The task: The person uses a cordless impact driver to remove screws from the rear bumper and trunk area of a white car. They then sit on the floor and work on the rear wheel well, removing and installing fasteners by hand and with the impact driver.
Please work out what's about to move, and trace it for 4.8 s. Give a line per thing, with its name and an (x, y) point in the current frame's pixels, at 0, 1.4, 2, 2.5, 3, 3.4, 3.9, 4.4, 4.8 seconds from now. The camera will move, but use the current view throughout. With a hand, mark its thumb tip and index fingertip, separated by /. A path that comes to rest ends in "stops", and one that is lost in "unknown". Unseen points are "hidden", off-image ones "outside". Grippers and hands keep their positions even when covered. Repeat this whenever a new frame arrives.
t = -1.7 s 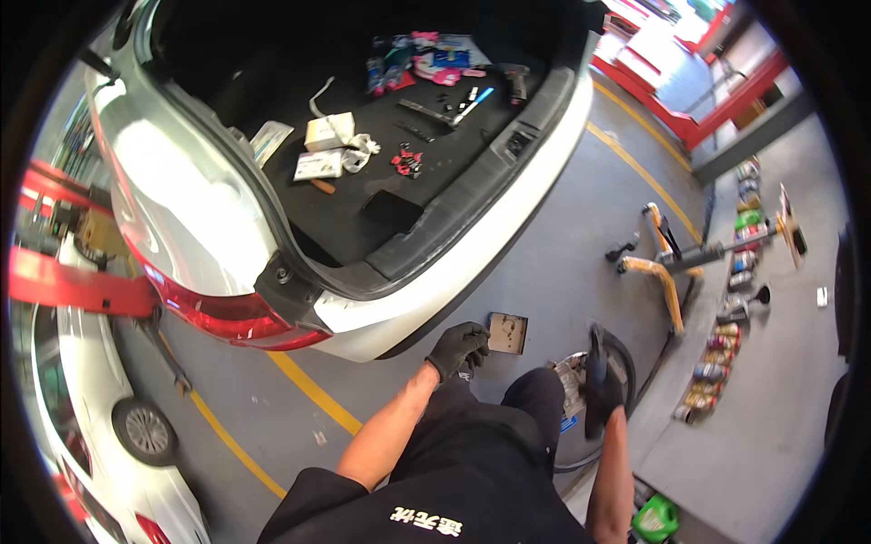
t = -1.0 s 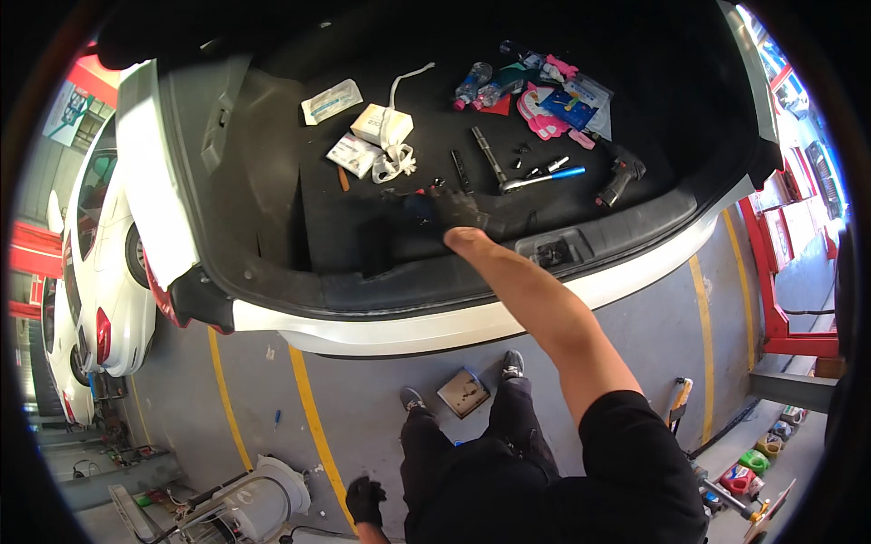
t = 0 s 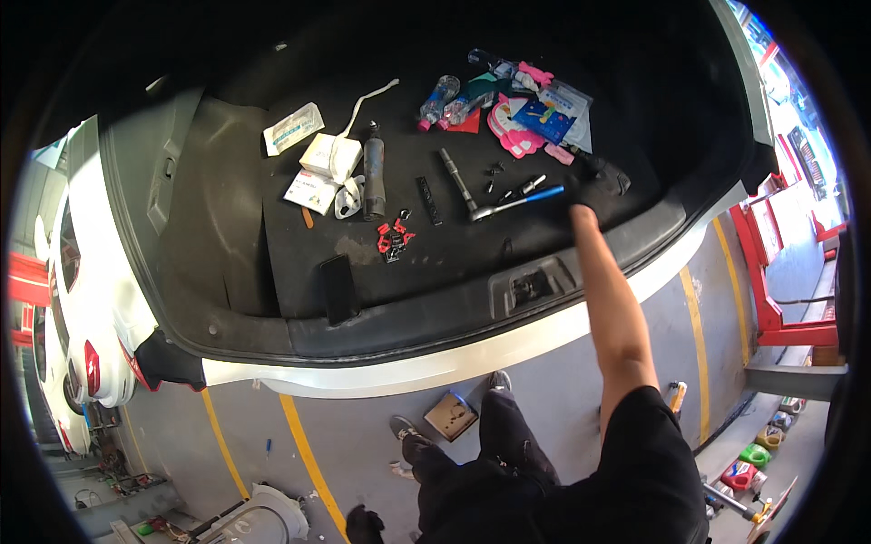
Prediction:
black cordless impact driver: (607, 174) (585, 482) (611, 513) (636, 490) (678, 397) (688, 359) stops
left hand: (371, 511)/(369, 507) (438, 491)/(453, 496) (567, 502)/(565, 502) (661, 403)/(663, 402) (681, 276)/(688, 286) (652, 238)/(649, 242) (484, 212)/(475, 205) (498, 194)/(499, 190) (446, 176)/(449, 180)
right hand: (564, 166)/(580, 163) (542, 522)/(540, 509) (594, 526)/(598, 522) (631, 497)/(646, 483) (675, 401)/(688, 383) (678, 368)/(681, 347) (684, 378)/(686, 362) stops

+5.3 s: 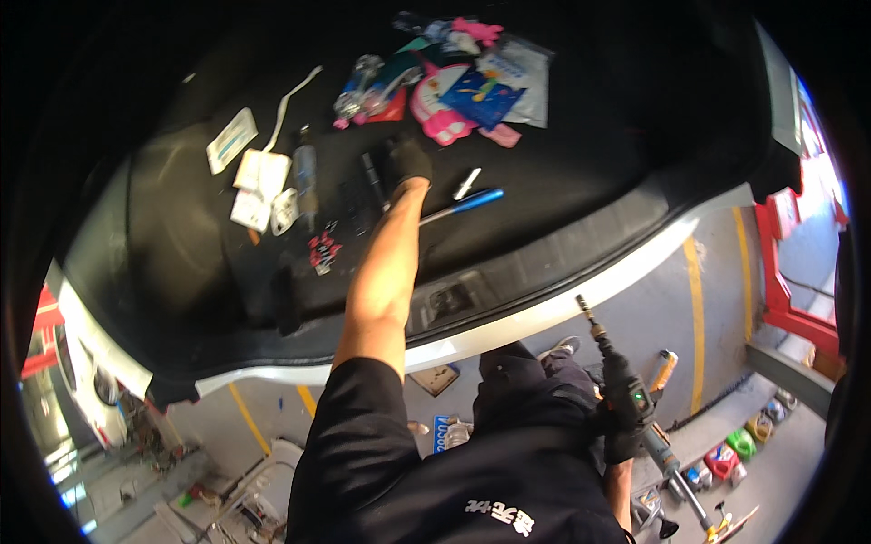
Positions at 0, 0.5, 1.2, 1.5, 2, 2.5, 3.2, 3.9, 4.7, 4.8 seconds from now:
black cordless impact driver: (623, 390) (615, 393) (676, 399) (707, 401) (727, 360) (730, 296) (730, 272) (728, 274) (743, 305) (749, 317)
short silver socket: hidden hidden (693, 333) (750, 359) (767, 306) (754, 216) (743, 196) (735, 192) (737, 226) (741, 240)
left hand: (413, 147)/(406, 133) (406, 141)/(398, 138) (622, 276)/(631, 269) (708, 325)/(715, 323) (728, 268)/(732, 273) (710, 190)/(718, 200) (700, 175)/(711, 183) (701, 194)/(708, 197) (703, 224)/(702, 225) (714, 229)/(714, 228)
right hand: (612, 399)/(615, 386) (604, 402)/(612, 387) (665, 413)/(679, 387) (696, 417)/(709, 395) (715, 378)/(714, 364) (720, 304)/(720, 294) (720, 286)/(721, 274) (717, 284)/(721, 273) (733, 321)/(734, 304) (739, 332)/(741, 313)

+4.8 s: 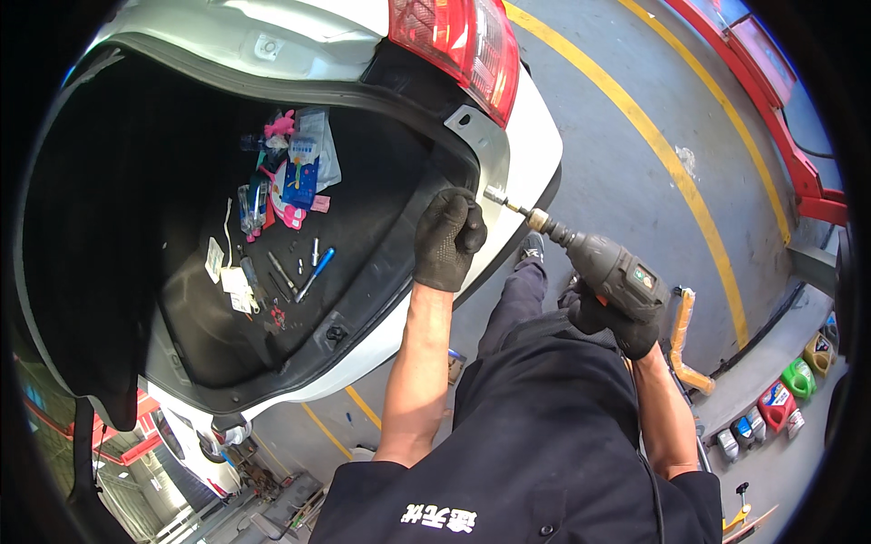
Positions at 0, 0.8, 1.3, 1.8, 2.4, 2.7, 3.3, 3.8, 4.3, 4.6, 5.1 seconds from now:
black cordless impact driver: (615, 275) (604, 284) (591, 264) (556, 239) (557, 232) (556, 227) (554, 229) (590, 253) (616, 303) (610, 333) (565, 407)
short silver socket: (494, 194) (490, 224) (500, 195) (490, 155) (490, 154) (487, 152) (488, 155) (512, 181) (519, 273) (525, 274) (514, 319)
left hand: (454, 202)/(472, 193) (478, 210)/(491, 213) (488, 180)/(498, 187) (476, 143)/(481, 153) (477, 145)/(480, 151) (479, 153)/(481, 156) (483, 153)/(485, 155) (504, 172)/(510, 177) (362, 310)/(367, 306) (306, 254)/(298, 246) (303, 230)/(302, 226)
right hand: (592, 305)/(592, 275) (588, 324)/(586, 297) (580, 287)/(581, 258) (543, 255)/(548, 229) (543, 251)/(542, 231) (540, 250)/(544, 225) (541, 245)/(543, 222) (582, 276)/(579, 256) (600, 320)/(601, 322) (583, 350)/(584, 351) (537, 407)/(538, 403)

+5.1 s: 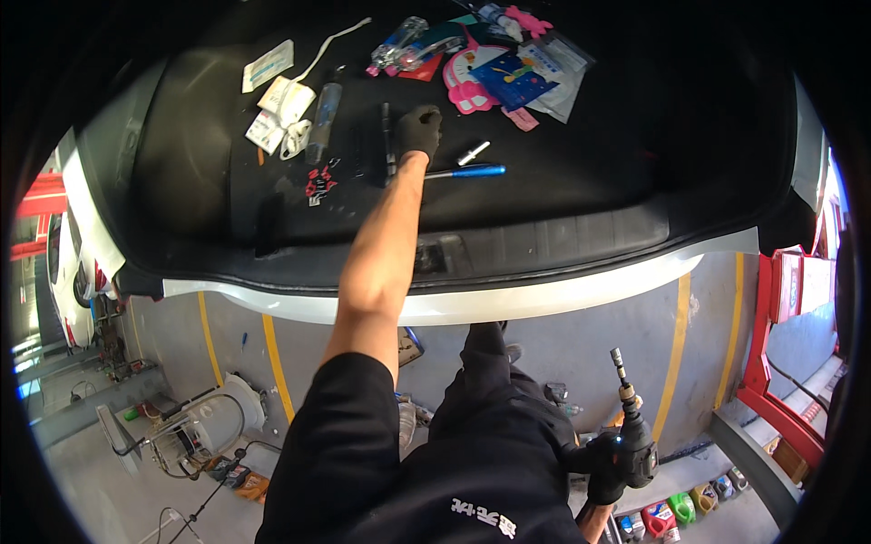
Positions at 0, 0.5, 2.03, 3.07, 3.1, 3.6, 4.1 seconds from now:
black cordless impact driver: (634, 450) (561, 426) (222, 357) (204, 339) (204, 339) (206, 335) (211, 332)
short silver socket: (616, 358) (494, 347) (195, 290) (185, 273) (185, 273) (187, 269) (193, 266)
left hand: (439, 116)/(439, 111) (354, 376)/(369, 369) (192, 281)/(194, 284) (186, 284)/(187, 285) (185, 284)/(186, 284) (191, 280)/(193, 285) (191, 281)/(193, 276)
right hand: (602, 444)/(603, 441) (524, 439)/(528, 431) (220, 369)/(223, 353) (205, 346)/(204, 333) (205, 345)/(204, 333) (205, 342)/(207, 333) (210, 337)/(212, 328)

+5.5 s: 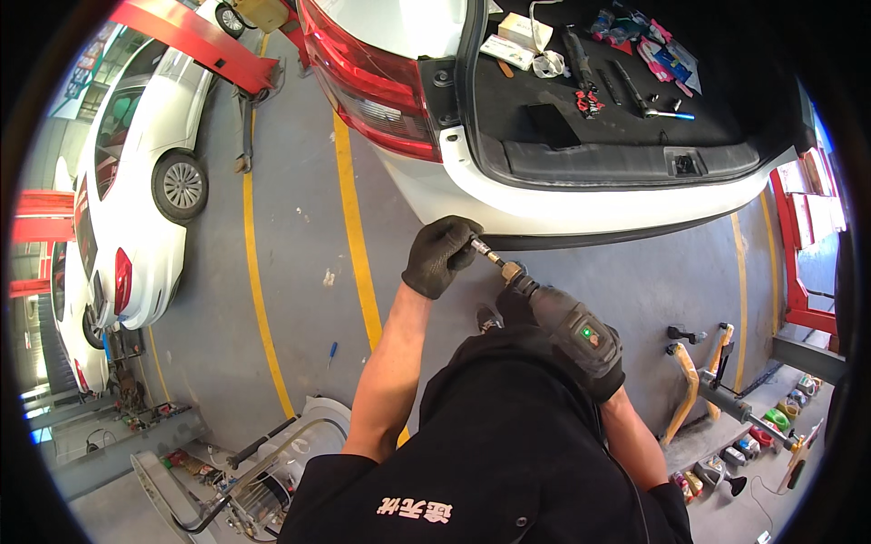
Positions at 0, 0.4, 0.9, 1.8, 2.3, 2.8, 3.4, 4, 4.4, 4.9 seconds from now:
black cordless impact driver: (572, 325) (552, 293) (510, 252) (476, 257) (479, 251) (482, 250) (662, 197) (660, 117) (638, 109) (647, 104)
short silver socket: (479, 245) (486, 211) (466, 174) (463, 174) (464, 172) (463, 172) (627, 136) (638, 75) hidden hidden
left hand: (465, 225)/(480, 232) (473, 203)/(487, 203) (456, 175)/(472, 178) (461, 182)/(478, 184) (462, 181)/(480, 186) (463, 182)/(480, 187) (453, 269)/(455, 274) (394, 379)/(397, 381) (399, 348)/(400, 351) (582, 195)/(583, 182)
right hand: (554, 348)/(559, 324) (543, 314)/(549, 288) (508, 271)/(517, 243) (475, 274)/(486, 253) (475, 265)/(483, 249) (479, 267)/(486, 247) (640, 213)/(640, 200) (650, 116)/(655, 105) (622, 104)/(623, 105) (646, 264)/(643, 267)

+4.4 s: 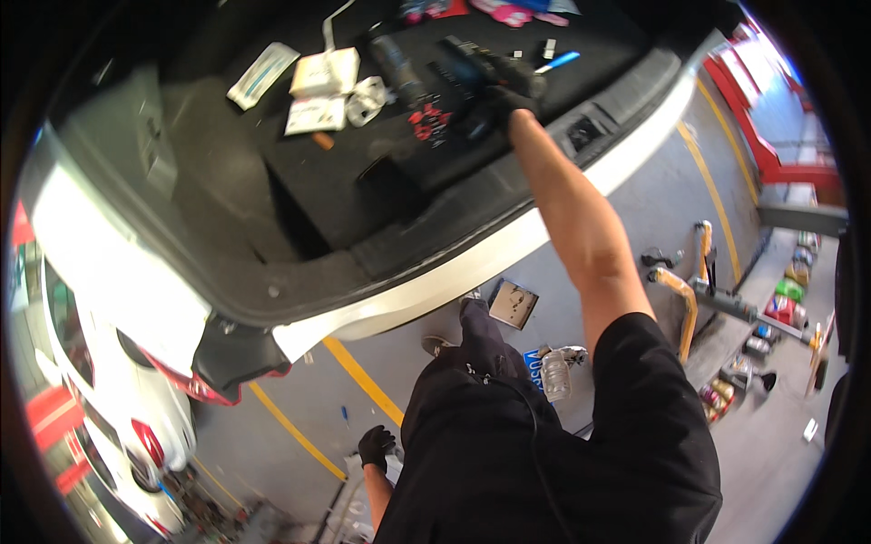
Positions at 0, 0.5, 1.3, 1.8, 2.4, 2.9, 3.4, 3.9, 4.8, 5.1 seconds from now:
left hand: (379, 427)/(382, 425) (462, 261)/(458, 244) (472, 153)/(451, 157) (459, 150)/(440, 152) (468, 154)/(453, 156) (495, 342)/(494, 331) (312, 428)/(307, 421) (362, 429)/(360, 424) (279, 351)/(284, 350) (264, 361)/(267, 362)
right hand: (486, 85)/(488, 83) (578, 265)/(578, 263) (579, 207)/(590, 210) (623, 223)/(629, 228) (622, 219)/(620, 219) (475, 438)/(479, 438) (506, 386)/(513, 384) (489, 382)/(488, 371) (301, 363)/(322, 366) (243, 328)/(257, 323)

